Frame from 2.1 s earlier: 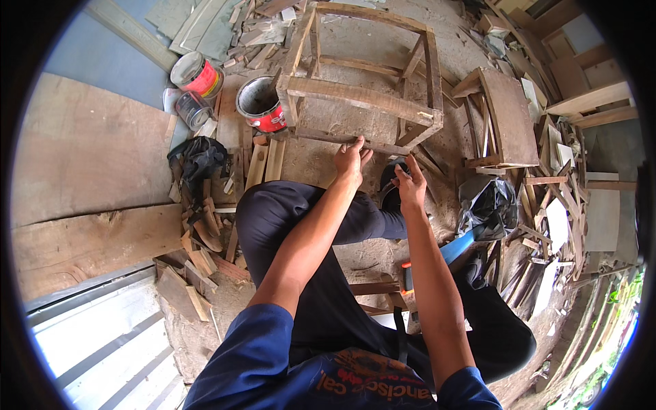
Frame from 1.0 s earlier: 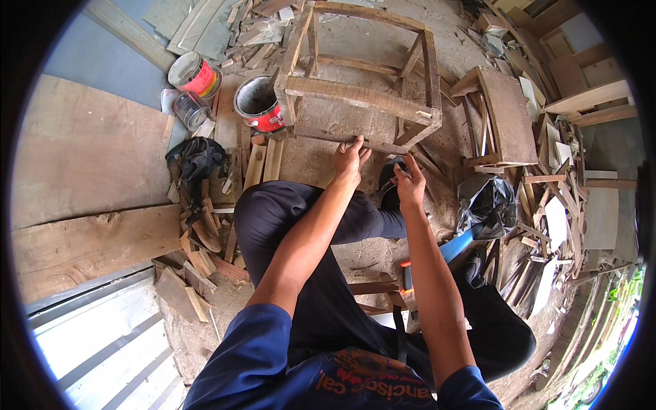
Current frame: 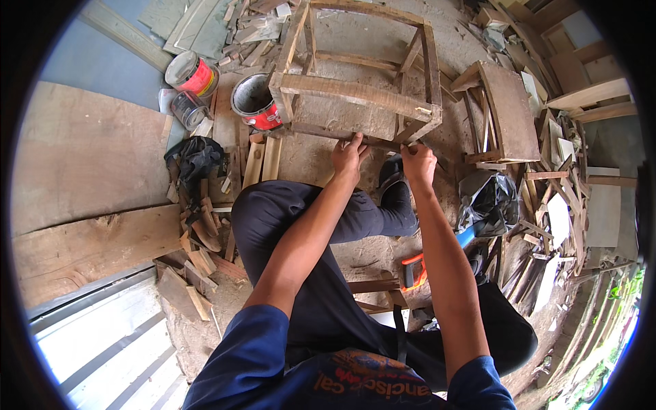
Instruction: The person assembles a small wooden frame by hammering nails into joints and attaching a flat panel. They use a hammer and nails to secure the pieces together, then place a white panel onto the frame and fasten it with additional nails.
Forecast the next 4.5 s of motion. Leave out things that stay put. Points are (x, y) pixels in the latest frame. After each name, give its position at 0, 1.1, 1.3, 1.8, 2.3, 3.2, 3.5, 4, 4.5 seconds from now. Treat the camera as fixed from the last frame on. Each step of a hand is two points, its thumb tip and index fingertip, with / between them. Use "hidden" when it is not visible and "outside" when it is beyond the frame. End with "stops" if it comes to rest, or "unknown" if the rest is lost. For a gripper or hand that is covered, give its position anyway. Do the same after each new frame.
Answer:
narrow dark wooden slat: (348, 136) (352, 139) (358, 147) (387, 186) (399, 208) (501, 130) (525, 131) (533, 149) (561, 169)
claw hammer with wooden handle: hidden hidden hidden (425, 226) (426, 230) (507, 178) (519, 156) (493, 158) (508, 204)
small wooden stool with flat brown top: (507, 113) (507, 113) (507, 113) (507, 113) (507, 113) (507, 113) (507, 114) (498, 125) (500, 164)
left hand: (361, 134)/(354, 134) (360, 136)/(353, 135) (363, 145)/(355, 142) (392, 202)/(390, 192) (394, 225)/(392, 221) (503, 160)/(494, 140) (522, 158)/(512, 143) (537, 167)/(526, 153) (570, 197)/(554, 165)
right hand: (403, 148)/(411, 151) (411, 158)/(412, 157) (420, 174)/(416, 172) (431, 213)/(425, 219) (421, 245)/(434, 236) (495, 170)/(486, 173) (522, 147)/(508, 139) (491, 146)/(474, 144) (497, 190)/(485, 190)

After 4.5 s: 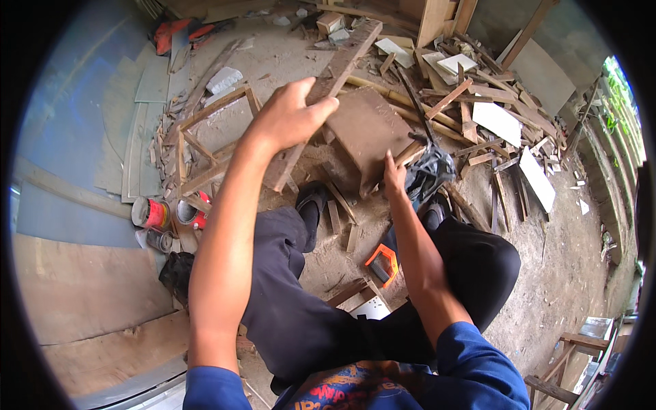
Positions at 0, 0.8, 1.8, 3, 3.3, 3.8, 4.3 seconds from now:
narrow dark wooden slat: (318, 97) (362, 139) (378, 178) (388, 184) (392, 181) (381, 173) (390, 137)
claw hammer with wooden handle: (410, 152) (429, 124) (403, 177) (410, 195) (414, 195) (430, 180) (395, 201)
left hand: (336, 103)/(325, 99) (360, 148)/(354, 137) (378, 184)/(376, 171) (386, 191)/(383, 179) (388, 188)/(385, 176) (386, 167)/(383, 164) (378, 137)/(383, 144)
right hand: (389, 151)/(384, 159) (417, 136)/(423, 153) (400, 195)/(405, 199) (407, 213)/(414, 217) (411, 207)/(417, 212) (422, 193)/(418, 203) (406, 210)/(395, 227)

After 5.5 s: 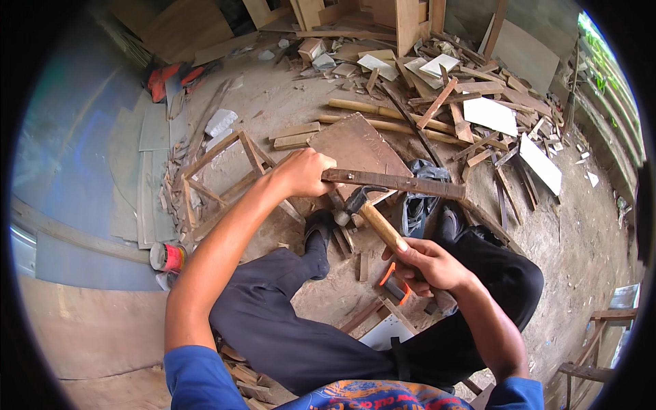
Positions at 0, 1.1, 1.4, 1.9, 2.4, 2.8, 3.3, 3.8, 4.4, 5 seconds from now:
narrow dark wooden slat: (381, 180) (393, 165) (388, 165) (389, 178) (387, 187) (366, 252) (326, 274) hidden hidden (330, 272)
claw hammer with wooden handle: (383, 228) (395, 221) (385, 224) (380, 229) (389, 241) (375, 289) (355, 291) (345, 292) (330, 288) (335, 291)
left hand: (331, 185)/(325, 176) (337, 159)/(327, 158) (336, 160)/(325, 159) (334, 173)/(327, 172) (351, 200)/(343, 190) (363, 288)/(361, 279) (301, 235)/(305, 240) (321, 226)/(320, 234) (322, 226)/(321, 232) (326, 224)/(325, 229)
right hand: (401, 244)/(389, 260) (411, 248)/(397, 239) (402, 254)/(387, 251) (392, 256)/(388, 267) (406, 271)/(394, 273) (378, 294)/(388, 301) (341, 294)/(356, 296) (340, 293)/(343, 296) (333, 298)/(335, 300) (336, 302)/(340, 303)

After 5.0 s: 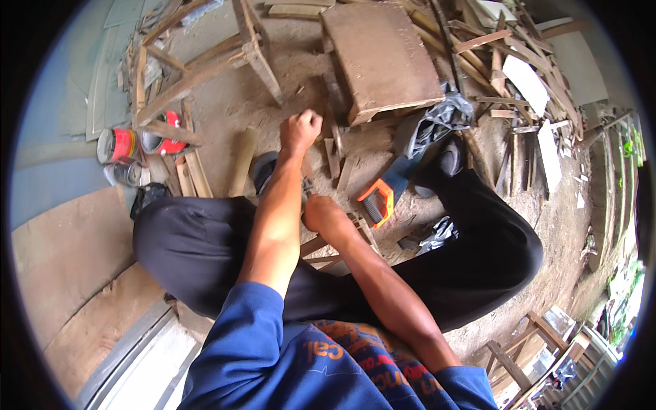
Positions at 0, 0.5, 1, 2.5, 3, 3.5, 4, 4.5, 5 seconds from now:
narrow dark wooden slat: (308, 174) (306, 177) (314, 160) (325, 140) (317, 136) (309, 171) (308, 198) (308, 198) hidden
claw hammer with wooden handle: (311, 200) (320, 195) (332, 183) (338, 179) (333, 175) (329, 191) (310, 166) (314, 169) hidden
left hand: (315, 114)/(312, 119) (300, 116)/(297, 129) (306, 104)/(302, 117) (323, 98)/(319, 108) (306, 96)/(303, 106) (295, 124)/(293, 132) (284, 137)/(274, 141) (329, 71)/(312, 53) (402, 104)/(379, 79)
right hand: (310, 215)/(313, 215) (328, 213)/(333, 218) (338, 206)/(342, 200) (351, 203)/(353, 203) (345, 200)/(347, 196) (329, 202)/(334, 206) (299, 159)/(308, 153) (303, 136)/(306, 154) (296, 149)/(297, 162)

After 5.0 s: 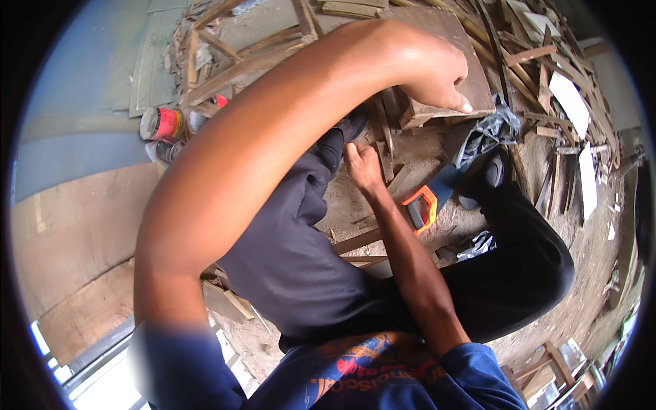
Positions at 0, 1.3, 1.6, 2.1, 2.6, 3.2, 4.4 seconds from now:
claw hammer with wooden handle: hidden hidden hidden hidden (364, 185) hidden (421, 197)
left hand: (461, 111)/(439, 83) (396, 85)/(391, 65) (415, 85)/(401, 65) (447, 99)/(434, 79) (445, 84)/(428, 70) (420, 96)/(403, 77) (345, 141)/(343, 128)
right hand: (348, 145)/(347, 158) (347, 174)/(349, 181) (339, 182)/(341, 187) (334, 156)/(347, 180) (352, 148)/(361, 174) (347, 179)/(353, 192) (508, 209)/(495, 228)

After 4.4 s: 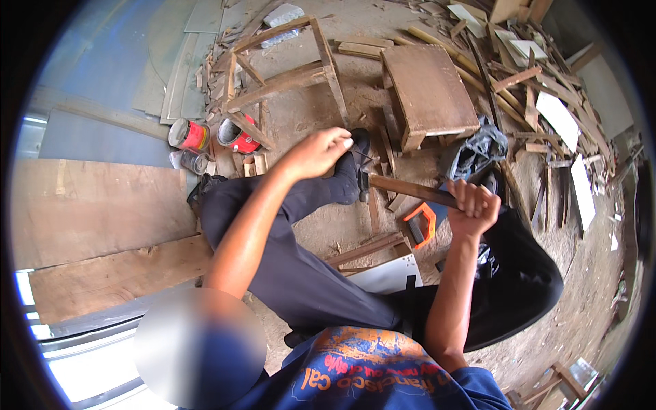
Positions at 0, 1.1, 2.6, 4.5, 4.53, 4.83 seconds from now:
claw hammer with wooden handle: (412, 190) (447, 236) (446, 239) (435, 278) (435, 279) (435, 271)
left hand: (350, 143)/(350, 137) (385, 229)/(389, 230) (406, 206)/(406, 205) (385, 276)/(372, 266) (385, 276)/(373, 266) (381, 267)/(375, 257)
right hand: (488, 192)/(480, 214) (456, 200)/(454, 229) (449, 250)/(455, 255) (457, 272)/(463, 270) (457, 273)/(463, 271) (462, 264)/(464, 262)

